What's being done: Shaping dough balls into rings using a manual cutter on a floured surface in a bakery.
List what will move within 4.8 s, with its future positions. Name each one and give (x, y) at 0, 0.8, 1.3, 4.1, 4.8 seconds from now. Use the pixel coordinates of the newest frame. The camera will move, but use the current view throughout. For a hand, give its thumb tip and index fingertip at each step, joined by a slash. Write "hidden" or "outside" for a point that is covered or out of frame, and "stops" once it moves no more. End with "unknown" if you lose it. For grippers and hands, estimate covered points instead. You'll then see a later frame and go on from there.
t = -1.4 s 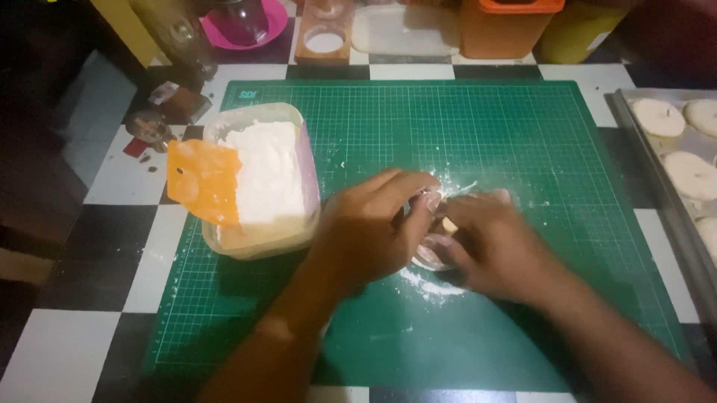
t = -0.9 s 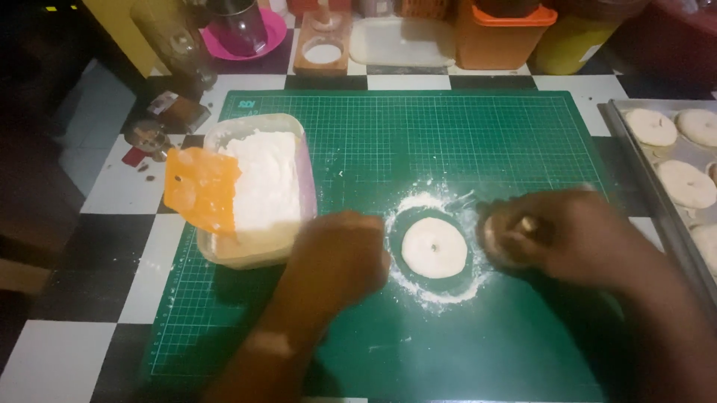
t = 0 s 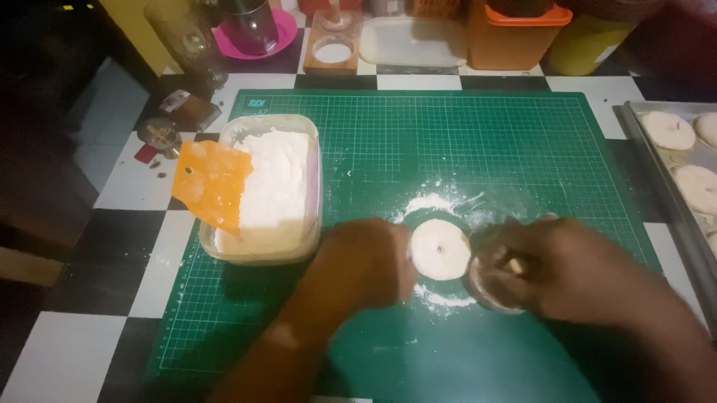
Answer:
round wooden dough cutter: (501, 278) (451, 243) (492, 208) stops
yellow plastic disc with tab: hidden hidden hidden outside (342, 174)
left hand: (400, 268)/(391, 263) (410, 224)/(412, 216) (408, 212)/(419, 196) outside (328, 140)/(312, 166)
right hand: (492, 275)/(484, 275) (450, 246)/(443, 240) (512, 211)/(520, 214) unknown

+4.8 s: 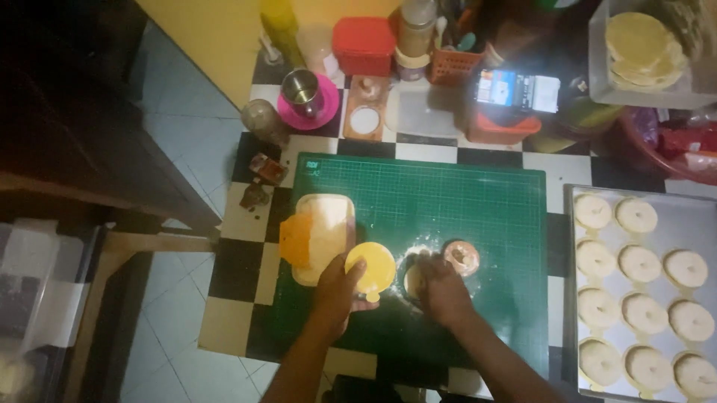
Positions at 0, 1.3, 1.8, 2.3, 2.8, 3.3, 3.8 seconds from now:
dough ring: (418, 279) (419, 288) (425, 286) (442, 288) (530, 292) (617, 297) (677, 287)
yellow plastic disc with tab: (370, 268) (423, 302) (426, 295) (442, 294) (529, 297) (615, 301) (675, 290)
left hand: (364, 258)/(355, 252) (421, 319)/(414, 269) (423, 295)/(419, 267) (438, 291)/(441, 270) (527, 305)/(519, 272) (601, 292)/(595, 276) (668, 278)/(654, 267)
right hand: (415, 289)/(413, 258) (422, 286)/(425, 276) (437, 281)/(434, 268) (451, 279)/(454, 269) (562, 278)/(552, 279) (675, 299)/(647, 301) outside/(715, 290)

